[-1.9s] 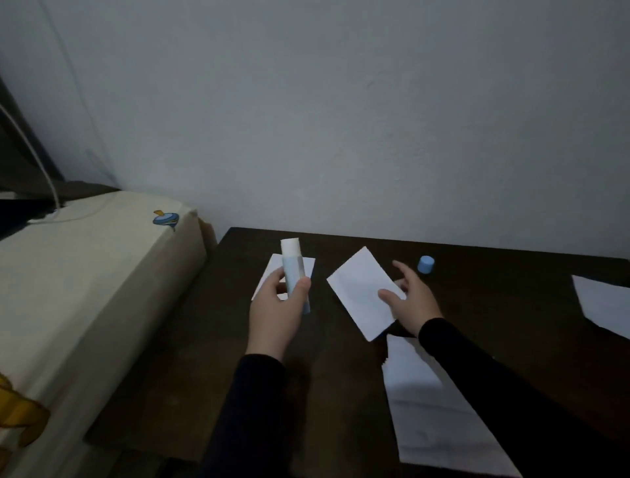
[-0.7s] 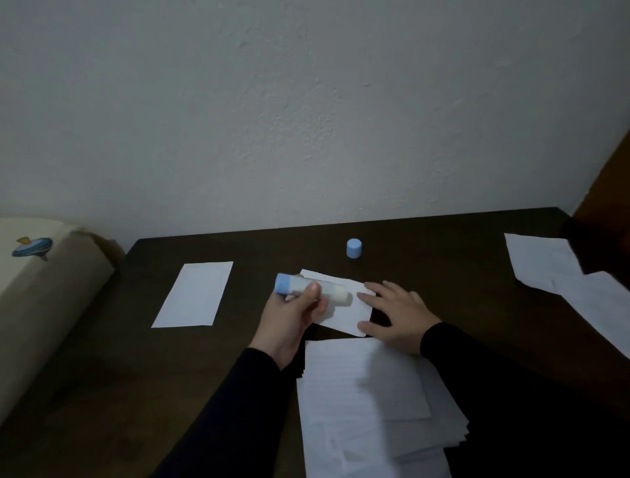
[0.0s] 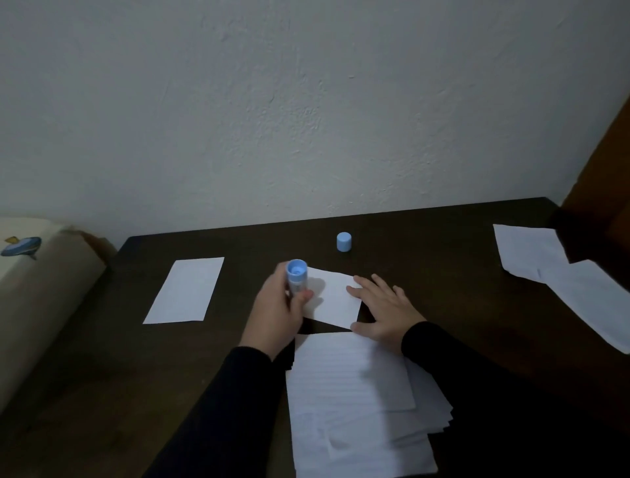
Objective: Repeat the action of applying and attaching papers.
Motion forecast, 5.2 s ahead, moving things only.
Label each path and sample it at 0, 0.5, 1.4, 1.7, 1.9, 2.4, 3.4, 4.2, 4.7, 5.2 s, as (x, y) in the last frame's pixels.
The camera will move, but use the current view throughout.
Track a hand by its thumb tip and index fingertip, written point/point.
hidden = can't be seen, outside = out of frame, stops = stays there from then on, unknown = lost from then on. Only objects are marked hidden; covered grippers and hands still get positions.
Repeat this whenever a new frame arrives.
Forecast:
white and blue glue stick: (297, 279) (235, 259) (327, 291) (280, 289) (256, 277) (291, 278) (288, 269) (253, 255) (335, 292) (275, 282)
small white paper rectangle: (327, 298) (318, 288) (316, 292) (318, 295) (330, 287) (336, 290) (320, 289) (327, 288) (325, 279) (330, 287)
left hand: (310, 288)/(306, 266) (247, 256)/(222, 243) (337, 302)/(336, 284) (296, 298)/(289, 279) (273, 278)/(255, 259) (307, 283)/(291, 261) (302, 279)/(294, 256) (264, 254)/(243, 234) (345, 298)/(348, 281) (292, 282)/(275, 268)
right hand: (348, 322)/(345, 283) (336, 314)/(347, 286) (348, 313)/(337, 287) (348, 314)/(338, 287) (326, 318)/(344, 302) (368, 299)/(366, 278) (347, 321)/(341, 292) (323, 322)/(333, 302) (349, 308)/(341, 288) (352, 313)/(345, 289)

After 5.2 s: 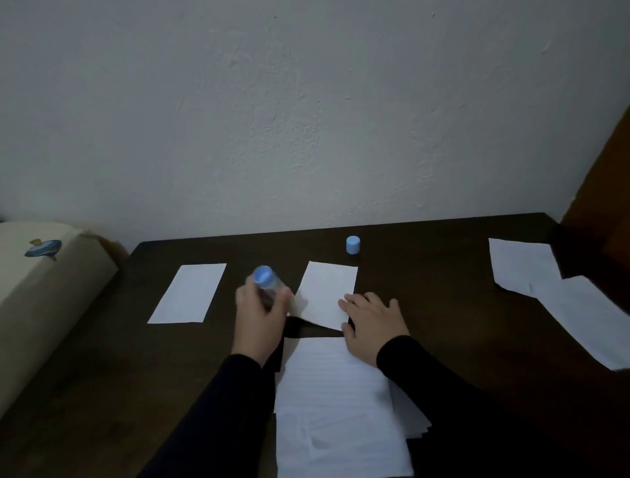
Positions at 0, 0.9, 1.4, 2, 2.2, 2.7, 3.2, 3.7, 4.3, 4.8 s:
white and blue glue stick: (272, 288) (274, 270) (288, 291) stops
small white paper rectangle: (324, 295) (373, 297) (379, 302) (382, 305) (382, 302) (385, 302) (385, 303) (375, 310) hidden hidden
white lined paper piece: (588, 320) (588, 320) (588, 320) (588, 320) (588, 320) (554, 332) (526, 328) (412, 304) (385, 299) (377, 301)
left hand: (286, 288)/(271, 275) (274, 281)/(282, 280) (303, 307)/(293, 292) (370, 315)/(355, 292) (370, 317)/(353, 293) (375, 317)/(356, 294) (375, 317)/(357, 294) (369, 301)/(369, 295) (352, 310)/(349, 295) (352, 311)/(356, 306)
right hand: (343, 321)/(338, 297) (350, 324)/(363, 296) (354, 326)/(368, 300) (460, 314)/(473, 290) (512, 329)/(531, 300) (531, 325)/(541, 307) (555, 345)/(581, 303) (446, 317)/(428, 264) (423, 287)/(440, 263) (408, 287)/(402, 264)

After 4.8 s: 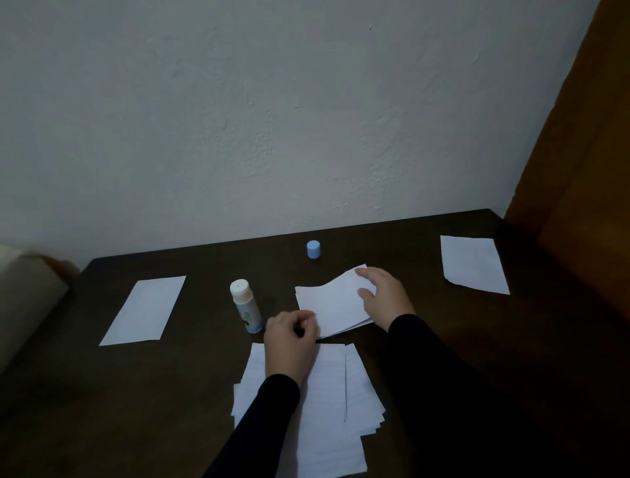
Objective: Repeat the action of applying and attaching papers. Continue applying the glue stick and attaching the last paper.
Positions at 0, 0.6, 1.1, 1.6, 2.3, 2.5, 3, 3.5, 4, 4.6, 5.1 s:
white and blue glue stick: (246, 306) (246, 306) (246, 306) (246, 306) (246, 306) (246, 306) (246, 306) (238, 302) (192, 331) (174, 347) (79, 354)
white lined paper piece: (337, 304) (328, 308) (334, 307) (338, 305) (334, 305) (334, 305) (334, 306) (330, 307) (289, 321) (297, 377) (301, 375)
left hand: (310, 315)/(313, 310) (313, 310)/(311, 305) (324, 309)/(309, 286) (328, 315)/(325, 290) (319, 322)/(303, 296) (319, 321)/(306, 295) (275, 324)/(276, 326) (254, 307)/(247, 303) (216, 339)/(201, 323) (193, 358)/(183, 338) (97, 347)/(90, 343)
right hand: (363, 288)/(357, 266) (340, 298)/(327, 281) (342, 299)/(341, 277) (336, 311)/(328, 288) (345, 311)/(354, 286) (344, 312)/(352, 286) (336, 304)/(355, 272) (348, 295)/(350, 265) (309, 308)/(313, 274) (303, 364)/(309, 337) (177, 361)/(184, 346)

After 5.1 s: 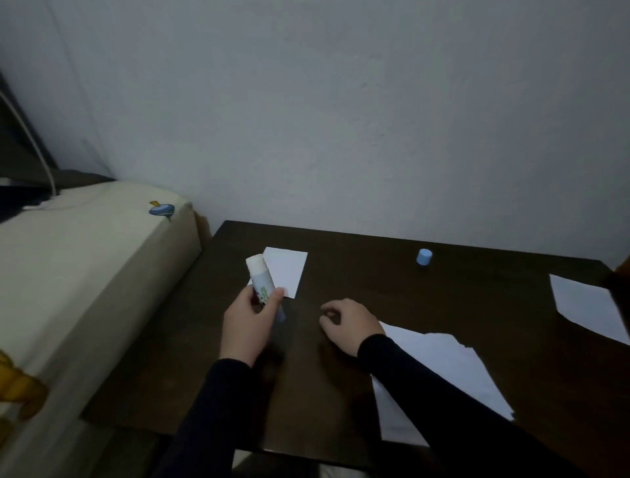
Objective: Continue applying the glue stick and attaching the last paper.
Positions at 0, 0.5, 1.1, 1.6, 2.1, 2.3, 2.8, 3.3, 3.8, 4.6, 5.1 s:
white and blue glue stick: (265, 287) (231, 280) (247, 268) (325, 268) (359, 277) (380, 274) (425, 284) (425, 290) (370, 270) (404, 275) (427, 290)
small white paper rectangle: (282, 272) (275, 271) (292, 267) (383, 277) (388, 297) (396, 297) (395, 293) (394, 294) (396, 294) (404, 297) (398, 295)
left hand: (280, 285)/(268, 281) (241, 275)/(228, 275) (261, 265)/(252, 266) (336, 269)/(328, 265) (366, 282)/(353, 275) (388, 278)/(376, 270) (432, 291)/(434, 282) (430, 298)/(437, 288) (376, 277)/(372, 264) (413, 284)/(414, 273) (433, 299)/(439, 291)
right hand: (320, 315)/(319, 306) (280, 291)/(283, 266) (294, 272)/(303, 271) (378, 289)/(389, 282) (416, 293)/(406, 283) (427, 311)/(417, 295) (424, 316)/(417, 297) (423, 319)/(416, 302) (421, 318)/(414, 299) (429, 311)/(413, 289) (429, 312)/(416, 297)

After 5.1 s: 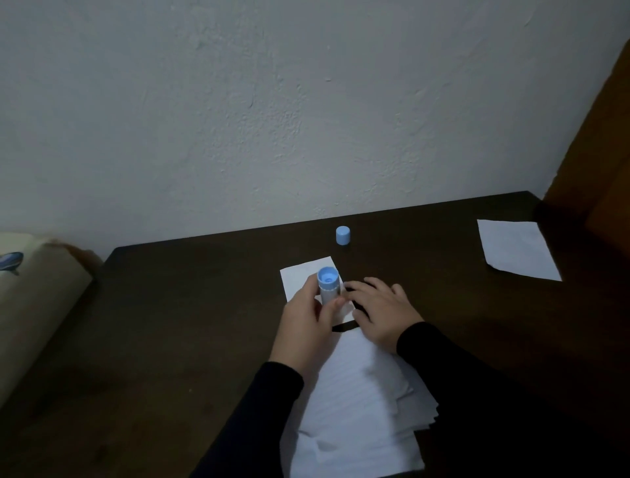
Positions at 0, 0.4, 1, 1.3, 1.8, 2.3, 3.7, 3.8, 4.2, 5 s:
white and blue glue stick: (329, 289) (293, 295) (264, 280) (268, 282) (285, 286) (328, 289) (331, 297) (328, 296) (279, 285) (268, 292)
small white paper rectangle: (316, 293) (317, 295) (330, 287) (337, 287) (330, 300) (325, 297) (323, 294) (322, 295) (325, 296) (341, 285)
left hand: (343, 296)/(343, 287) (308, 302)/(303, 287) (275, 277)/(265, 266) (280, 279)/(270, 270) (301, 283)/(296, 281) (339, 294)/(338, 291) (344, 302)/(343, 304) (340, 303)/(340, 303) (293, 290)/(277, 265) (279, 296)/(275, 295)
right hand: (352, 305)/(339, 289) (350, 306)/(339, 288) (347, 304)/(343, 276) (319, 319)/(342, 290) (355, 299)/(340, 280) (361, 311)/(348, 287) (349, 311)/(341, 285) (348, 313)/(341, 287) (349, 313)/(342, 287) (340, 312)/(338, 286)

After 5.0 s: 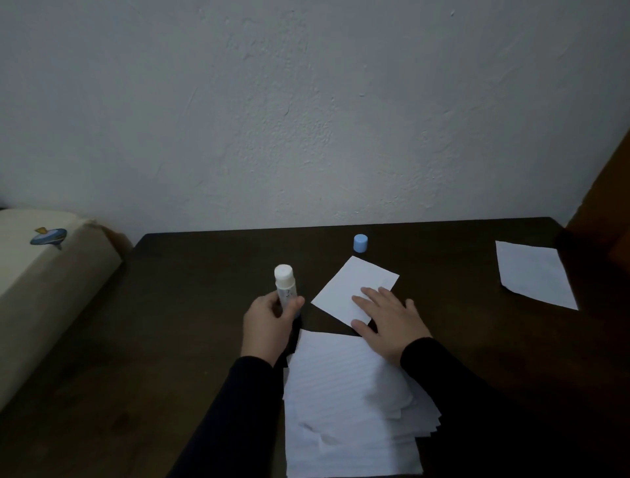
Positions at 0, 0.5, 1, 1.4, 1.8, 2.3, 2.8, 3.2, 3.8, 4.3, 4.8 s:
small white paper rectangle: (355, 291) (366, 300) (372, 294) (376, 297) (377, 297) (376, 297) (344, 294) hidden hidden hidden hidden
white lined paper piece: (534, 274) (534, 274) (546, 271) (479, 289) (479, 290) (464, 286) (401, 294) (384, 289) (378, 297) stops
left hand: (297, 294)/(292, 293) (340, 313)/(335, 324) (373, 307)/(354, 291) (370, 310)/(355, 293) (371, 309)/(358, 292) (371, 310)/(358, 293) (369, 296)/(364, 301) (355, 297)/(352, 293) (362, 303)/(353, 296) (366, 298)/(357, 273) (358, 304)/(335, 282)
right hand: (353, 316)/(353, 292) (364, 292)/(379, 278) (472, 287)/(492, 273) (464, 294)/(490, 282) (468, 302)/(504, 287) (478, 289)/(478, 260) (409, 275)/(399, 252) (404, 285)/(408, 264) (405, 282)/(401, 268) (374, 293)/(358, 280) (372, 296)/(369, 275)

